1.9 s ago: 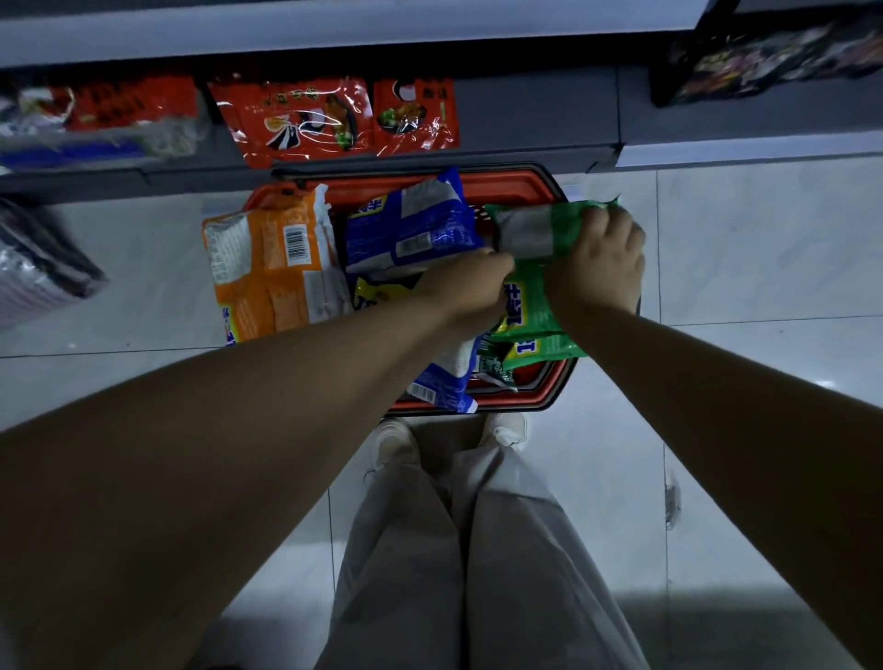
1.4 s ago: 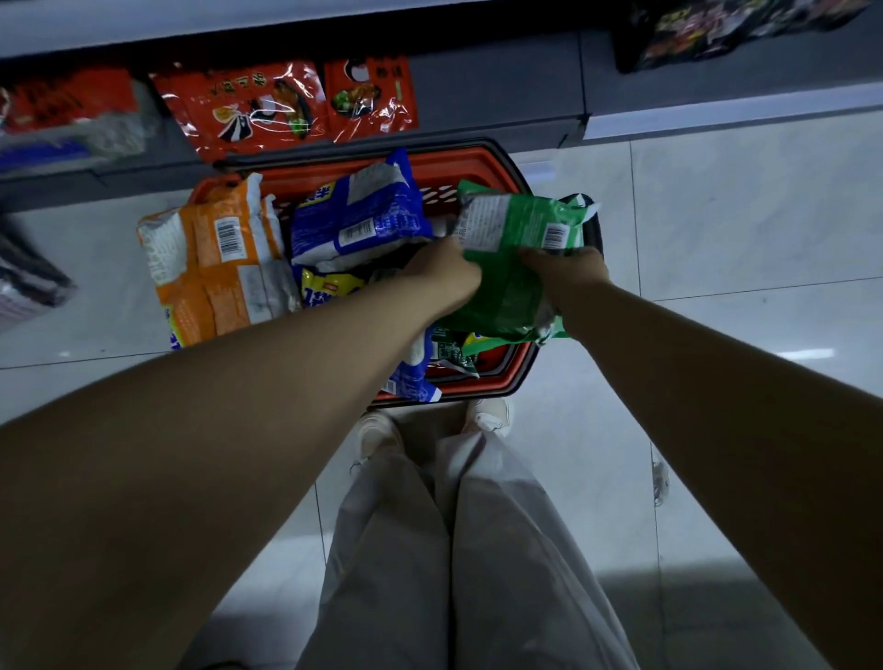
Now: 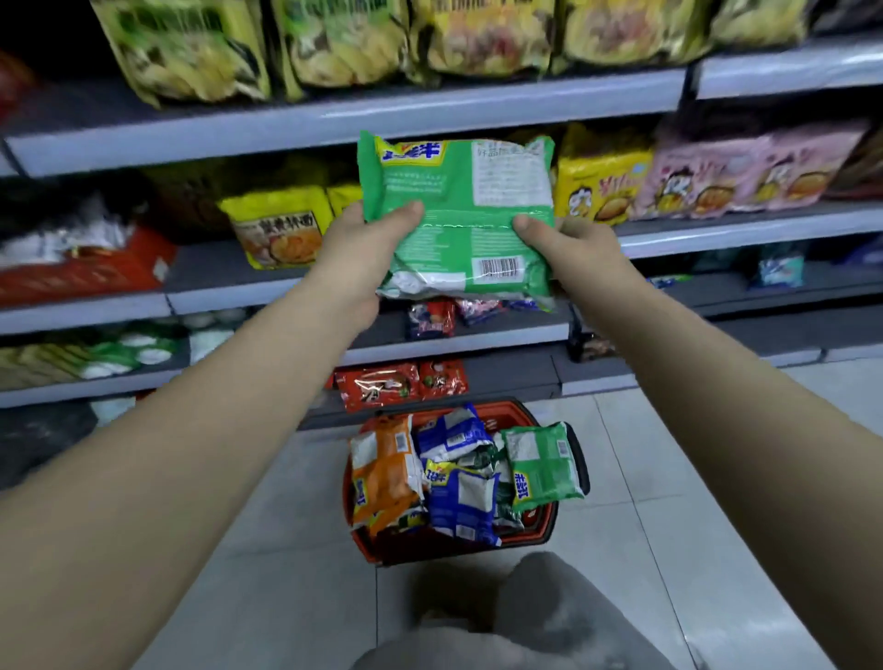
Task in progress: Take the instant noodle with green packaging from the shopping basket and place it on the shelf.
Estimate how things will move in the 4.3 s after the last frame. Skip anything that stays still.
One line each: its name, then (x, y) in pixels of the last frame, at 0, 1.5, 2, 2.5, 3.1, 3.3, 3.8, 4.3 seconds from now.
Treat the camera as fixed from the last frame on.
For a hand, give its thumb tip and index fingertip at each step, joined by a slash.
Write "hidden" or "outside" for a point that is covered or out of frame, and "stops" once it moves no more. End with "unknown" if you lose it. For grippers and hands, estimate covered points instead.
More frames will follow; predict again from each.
light green instant noodle packet: (458, 217) outside outside stops
light green instant noodle packet: (542, 464) (542, 464) (542, 464) (542, 464) (542, 464) (542, 464) (535, 436) (553, 427)
left hand: (438, 196)/(413, 200) outside outside (429, 10)/outside (500, 333)/(494, 300) (508, 385)/(499, 360) (512, 456)/(501, 464) (524, 444)/(513, 442)
right hand: (510, 210)/(533, 237) outside outside (474, 15)/outside (529, 344)/(524, 304) (537, 395)/(534, 361) (546, 446)/(557, 426) (551, 428)/(552, 433)

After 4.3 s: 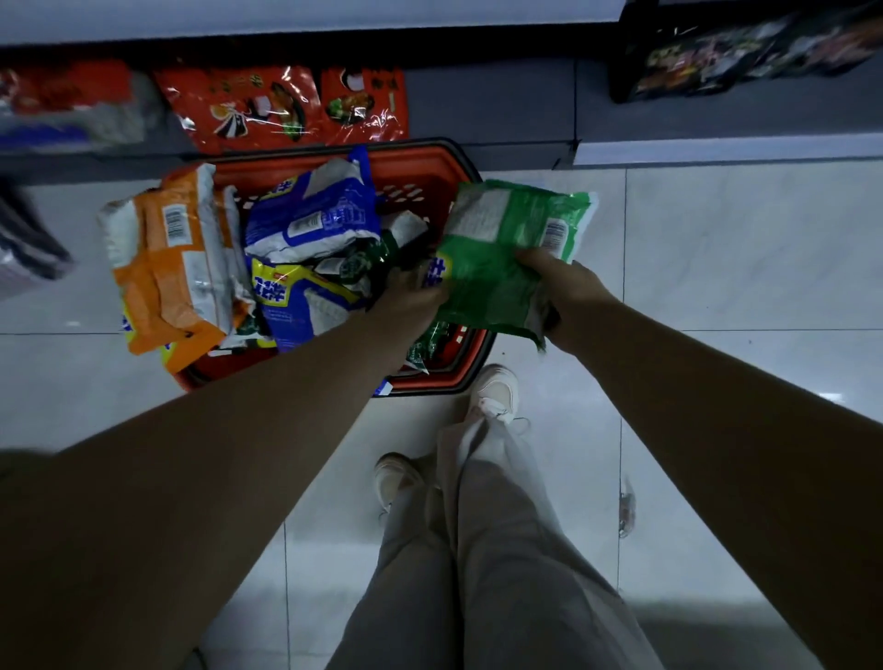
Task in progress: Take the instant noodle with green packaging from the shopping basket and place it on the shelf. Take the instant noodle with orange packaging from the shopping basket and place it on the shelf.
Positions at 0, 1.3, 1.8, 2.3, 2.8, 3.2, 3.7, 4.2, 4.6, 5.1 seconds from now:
orange instant noodle packet: (168, 263) (168, 263) (168, 263) (168, 263) (168, 263) (168, 263) (168, 263) (168, 263) (136, 258) (153, 284)

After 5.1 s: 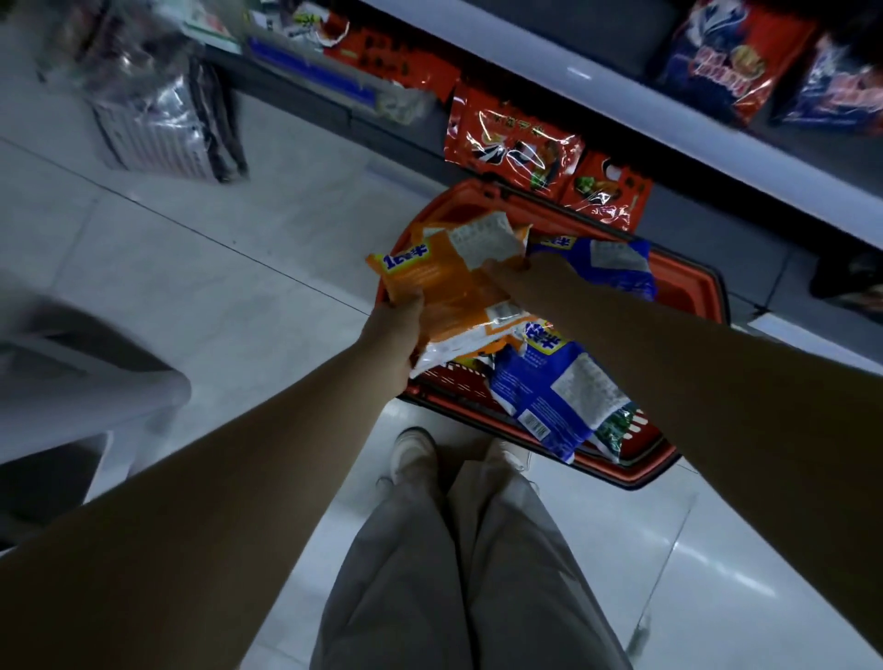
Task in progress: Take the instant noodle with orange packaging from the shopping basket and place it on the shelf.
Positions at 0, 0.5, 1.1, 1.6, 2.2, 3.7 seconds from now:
orange instant noodle packet: (455, 290) (783, 63) hidden hidden hidden hidden
left hand: (429, 280)/(426, 289) outside/(691, 10) unknown
right hand: (475, 257)/(506, 273) outside unknown

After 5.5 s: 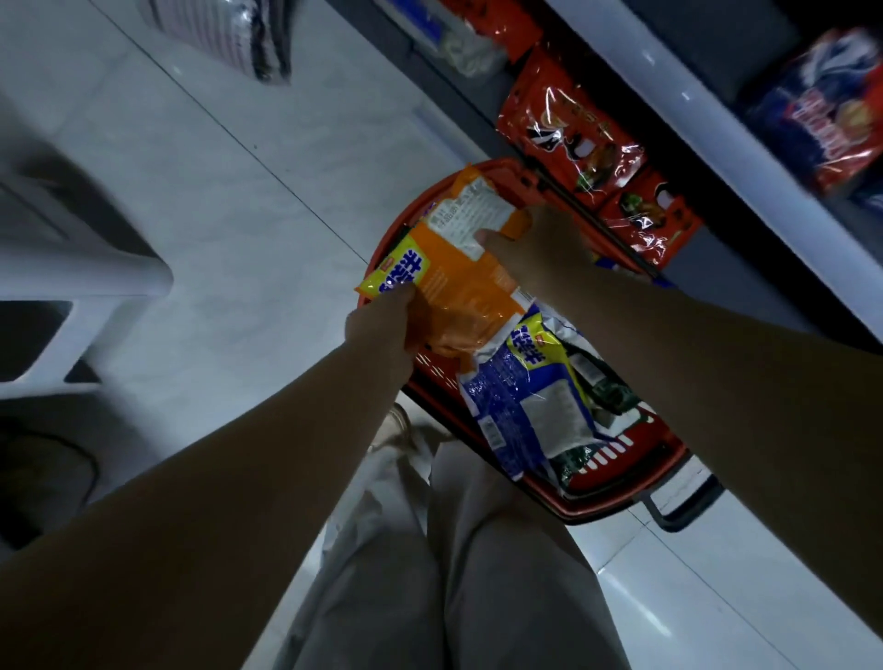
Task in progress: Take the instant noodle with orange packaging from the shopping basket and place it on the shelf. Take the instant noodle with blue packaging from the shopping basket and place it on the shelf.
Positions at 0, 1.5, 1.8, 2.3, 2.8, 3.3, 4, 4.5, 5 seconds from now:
red shopping basket: (531, 343) (531, 343) (531, 343) (531, 343) (531, 343) (531, 343) (531, 343) (531, 343) (550, 342)

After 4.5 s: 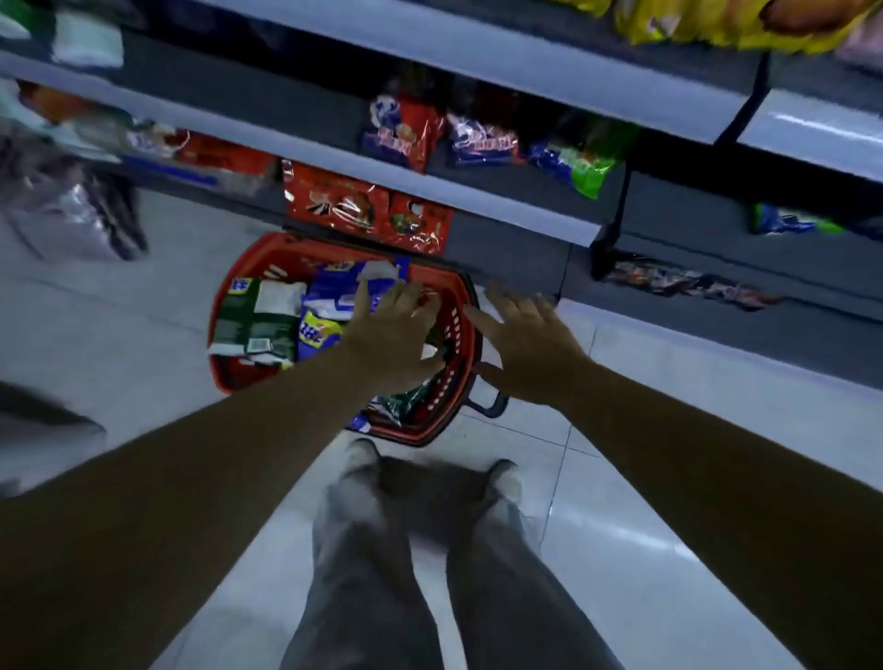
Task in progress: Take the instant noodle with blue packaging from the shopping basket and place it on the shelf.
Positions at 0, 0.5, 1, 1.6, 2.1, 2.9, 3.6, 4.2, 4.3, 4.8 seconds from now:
blue instant noodle packet: (324, 341) (324, 341) (324, 341) (324, 341) (324, 341) (324, 341) (585, 393) (642, 405) (670, 408) outside
red shopping basket: (345, 338) (346, 332) (365, 349) (473, 378) (562, 420) (686, 414) (690, 438) stops
left hand: (445, 354)/(437, 286) (441, 429)/(432, 386) (450, 443)/(439, 407) (537, 468)/(529, 438) (648, 477)/(629, 455) (741, 499)/(726, 483) (623, 430)/(598, 418) (685, 445)/(678, 448) (735, 470)/(730, 479) unknown
right hand: (471, 361)/(464, 295) (462, 410)/(441, 367) (489, 416)/(474, 393) (597, 438)/(566, 429) (665, 426)/(634, 424) (751, 472)/(728, 446) (660, 452)/(662, 430) (741, 455)/(736, 444) (801, 460)/(781, 447) unknown

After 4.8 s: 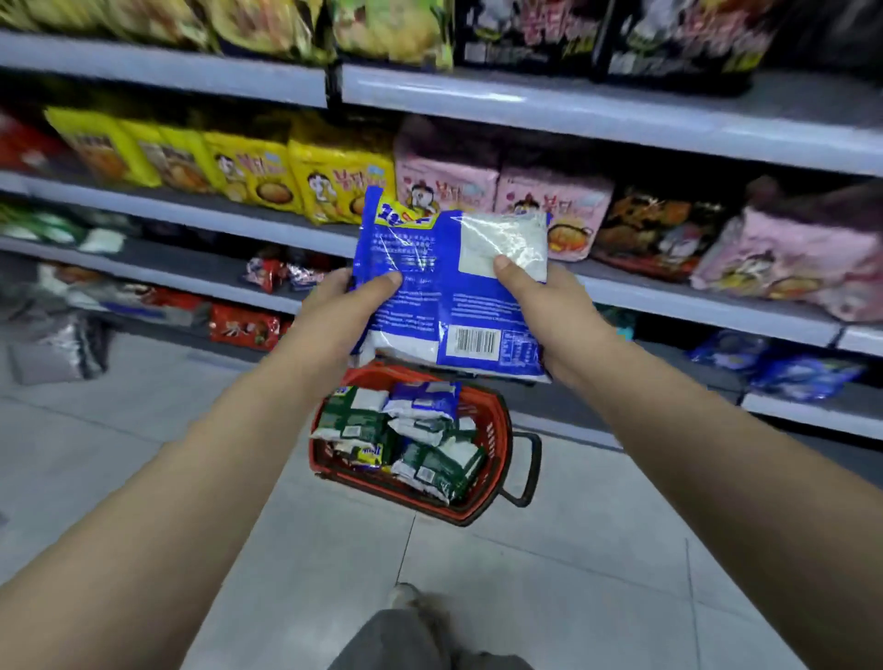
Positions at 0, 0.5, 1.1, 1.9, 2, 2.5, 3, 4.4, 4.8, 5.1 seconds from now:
blue instant noodle packet: (453, 285) outside outside outside outside outside outside hidden hidden hidden
blue instant noodle packet: (424, 401) (424, 401) (424, 401) (424, 401) (424, 401) (424, 401) (424, 401) (429, 394) (428, 347) (429, 270)
left hand: (396, 276)/(396, 279) outside outside outside outside outside (526, 9)/outside (400, 378)/(396, 387) (407, 339)/(405, 344) (404, 259)/(395, 263)
right hand: (494, 256)/(500, 268) outside outside outside outside outside (553, 22)/outside (437, 395)/(441, 398) (449, 344)/(455, 343) (470, 260)/(470, 267)

